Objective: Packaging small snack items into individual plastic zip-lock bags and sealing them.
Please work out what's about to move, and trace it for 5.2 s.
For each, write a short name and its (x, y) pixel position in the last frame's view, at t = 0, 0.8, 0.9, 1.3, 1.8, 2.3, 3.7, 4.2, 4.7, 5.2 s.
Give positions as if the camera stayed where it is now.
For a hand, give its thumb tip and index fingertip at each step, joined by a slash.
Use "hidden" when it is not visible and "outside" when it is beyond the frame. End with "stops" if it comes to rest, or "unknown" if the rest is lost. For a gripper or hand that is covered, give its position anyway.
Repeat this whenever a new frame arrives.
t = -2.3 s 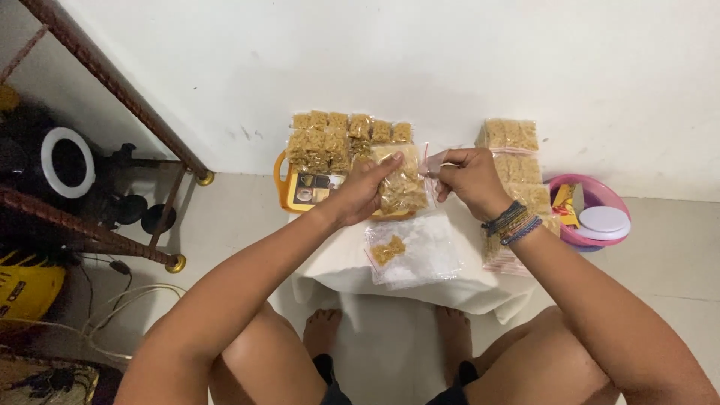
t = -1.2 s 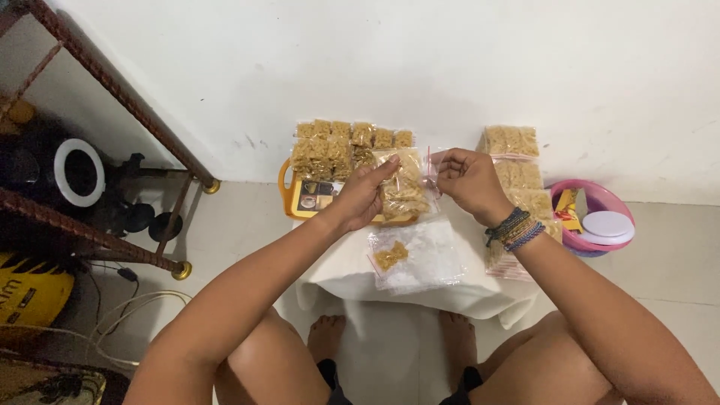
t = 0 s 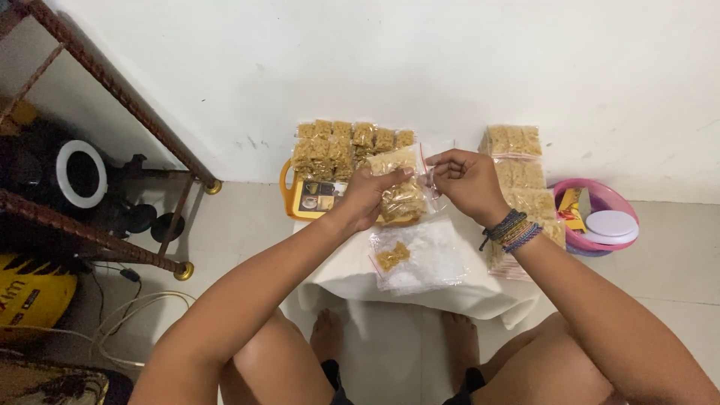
zip-lock bag filled with snack packets: (403, 186) (399, 170) (401, 169) (410, 164) (423, 161) (432, 163) (411, 184) (415, 184) stops
left hand: (407, 174)/(399, 175) (399, 149)/(386, 154) (404, 148)/(392, 153) (400, 138)/(392, 159) (413, 168)/(395, 174) (406, 169)/(405, 170) (396, 158)/(394, 151) (388, 163)/(390, 152) (381, 158)/(387, 149) (375, 159)/(383, 157)
right hand: (435, 180)/(428, 161) (420, 173)/(421, 167) (427, 164)/(423, 160) (443, 154)/(439, 149) (456, 147)/(455, 146) (456, 143)/(455, 141) (446, 161)/(440, 150) (452, 160)/(444, 151) (461, 161)/(449, 150) (465, 163)/(455, 161)

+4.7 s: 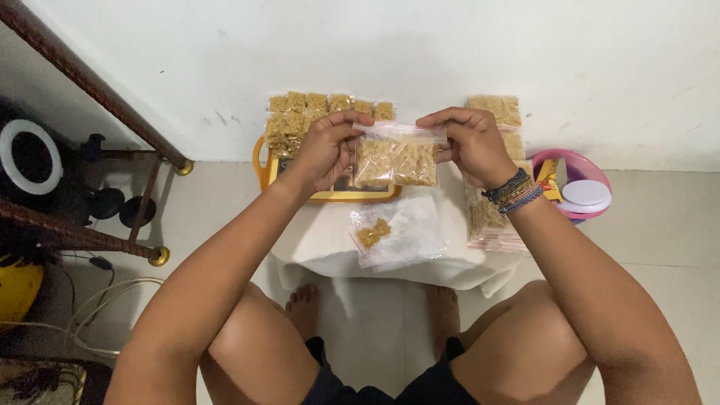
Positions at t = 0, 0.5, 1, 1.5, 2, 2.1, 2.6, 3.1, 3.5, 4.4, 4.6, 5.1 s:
zip-lock bag filled with snack packets: (396, 158) (396, 159) (394, 161) (392, 157) (390, 154) (390, 151) (392, 135) (411, 130) (400, 110) (389, 133) (390, 136) (388, 139)
left hand: (356, 131)/(363, 120) (350, 131)/(359, 129) (367, 129)/(362, 122) (370, 124)/(371, 125) (359, 120)/(364, 129) (359, 120)/(363, 128) (387, 143)/(395, 125) (381, 153)/(414, 146) (377, 128)/(373, 129) (387, 145)/(372, 130) (391, 145)/(377, 130) (379, 133)/(370, 133)
right hand: (438, 130)/(426, 119) (443, 133)/(432, 131) (432, 134)/(430, 138) (417, 144)/(422, 129) (414, 142)/(415, 128) (416, 141)/(415, 126) (415, 114)/(409, 131) (422, 120)/(422, 132) (421, 110)/(420, 120) (408, 137)/(426, 137) (409, 130)/(425, 136) (406, 134)/(417, 136)

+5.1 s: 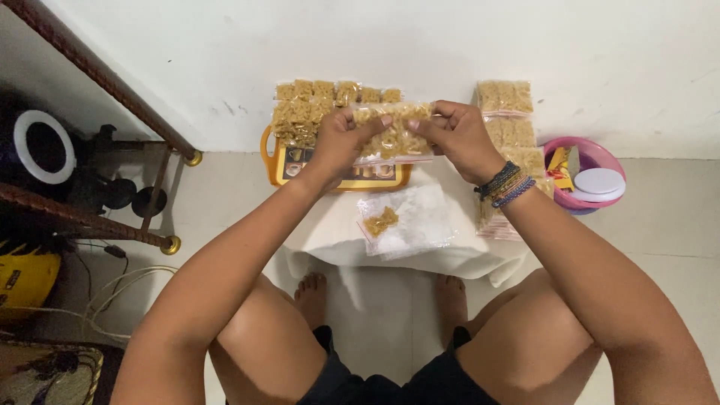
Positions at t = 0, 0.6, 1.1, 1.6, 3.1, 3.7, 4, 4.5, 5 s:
zip-lock bag filled with snack packets: (394, 130) (394, 124) (399, 123) (411, 115) (508, 130) (500, 128) (511, 130) stops
clear zip-lock bag: hidden hidden hidden hidden hidden (406, 218) (406, 218) (402, 228) (401, 198)
left hand: (385, 125)/(376, 124) (393, 141)/(380, 115) (376, 134)/(372, 121) (384, 118)/(374, 102) (366, 137)/(364, 128) (365, 152)/(367, 145) (364, 220)/(369, 208) (375, 250)/(373, 231) (372, 252)/(369, 237)
right hand: (412, 125)/(423, 127) (414, 138)/(419, 120) (423, 129)/(427, 117) (437, 122)/(449, 114) (528, 129)/(536, 124) (524, 121)/(535, 92) (421, 194)/(418, 187) (400, 222)/(404, 219) (414, 202)/(414, 171)

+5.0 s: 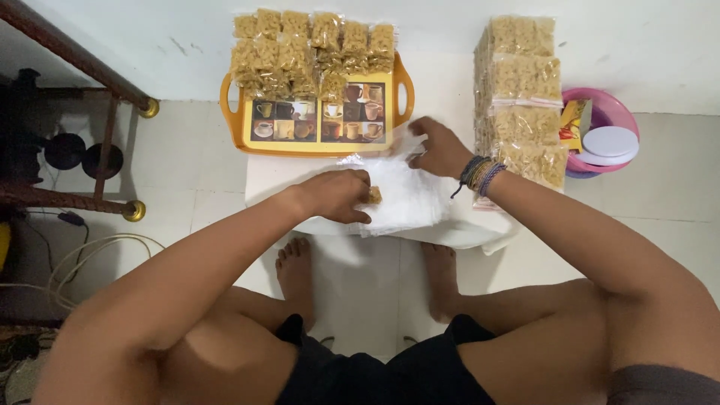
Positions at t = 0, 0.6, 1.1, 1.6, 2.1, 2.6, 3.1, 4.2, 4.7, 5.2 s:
clear zip-lock bag: (396, 161) (399, 163) (390, 144) (383, 102) (390, 118) (386, 97) (381, 90) (283, 33) (301, 30) (335, 56)
small yellow snack packet: (332, 87) (332, 87) (332, 87) hidden hidden hidden hidden hidden (365, 108) (424, 60)
left hand: (364, 221)/(360, 204) (369, 230)/(365, 208) (379, 173)/(379, 130) (375, 100)/(373, 100) (369, 106)/(369, 77) (362, 88)/(354, 91) (361, 78)/(357, 88) (281, 34)/(282, 49) (293, 38)/(292, 55) (328, 55)/(322, 66)
right hand: (411, 163)/(411, 127) (432, 145)/(438, 143) (421, 130)/(421, 128) (424, 93)/(425, 84) (429, 101)/(426, 91) (425, 77)/(427, 65) (431, 81)/(441, 47) (349, 120)/(355, 116) (357, 119)/(372, 103) (424, 62)/(438, 50)

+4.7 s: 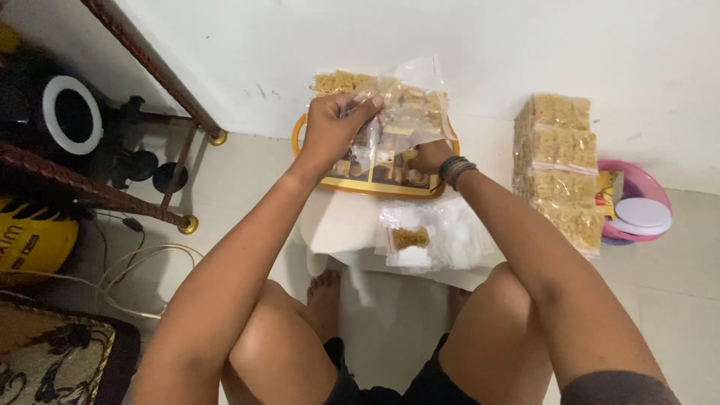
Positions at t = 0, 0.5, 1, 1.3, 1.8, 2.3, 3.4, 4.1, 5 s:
clear zip-lock bag: (403, 104) (418, 118) (433, 127) (432, 133) (438, 141) (438, 135) (455, 140) (458, 140) (458, 147)
small yellow snack packet: (409, 155) (484, 131) (508, 142) (501, 153) (477, 166) (464, 161) (472, 157) (460, 163) (448, 172)
left hand: (379, 101)/(375, 113) (405, 117)/(398, 125) (418, 132)/(411, 132) (423, 143)/(415, 147) (423, 147)/(418, 147) (426, 142)/(421, 138) (450, 152)/(438, 136) (447, 130)/(443, 134) (438, 127)/(449, 131)
right hand: (401, 164)/(415, 152) (478, 127)/(492, 119) (489, 135)/(513, 133) (485, 134)/(506, 136) (470, 151)/(468, 138) (475, 160)/(472, 131) (479, 154)/(483, 137) (470, 153)/(478, 124) (465, 164)/(461, 147)

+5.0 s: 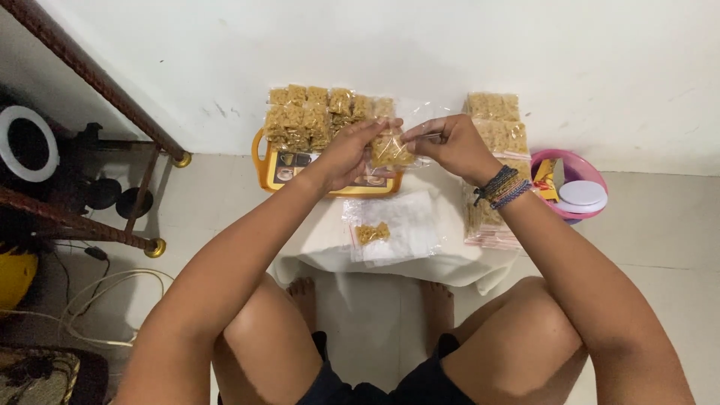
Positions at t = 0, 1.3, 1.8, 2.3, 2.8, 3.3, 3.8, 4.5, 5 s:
clear zip-lock bag: (405, 135) (372, 87) (309, 57) (316, 59) (320, 59) (357, 83) (374, 97) (375, 147) (375, 139)
small yellow snack packet: (390, 150) (373, 115) (327, 80) (322, 85) (323, 88) (352, 107) (365, 119) (370, 162) (372, 158)
small yellow snack packet: hidden hidden hidden hidden hidden (417, 121) (444, 106) (437, 137) (423, 133)
left hand: (385, 118)/(397, 122) (356, 112)/(355, 115) (310, 75)/(321, 65) (310, 80)/(318, 67) (316, 87)/(320, 68) (350, 103)/(347, 91) (365, 120)/(364, 105) (365, 164)/(367, 147) (369, 160)/(369, 141)
right hand: (412, 149)/(408, 135) (415, 107)/(418, 92) (353, 137)/(343, 122) (323, 129)/(336, 135) (342, 124)/(341, 112) (420, 100)/(424, 113) (438, 114)/(460, 111) (436, 131)/(448, 127) (437, 135)/(435, 122)

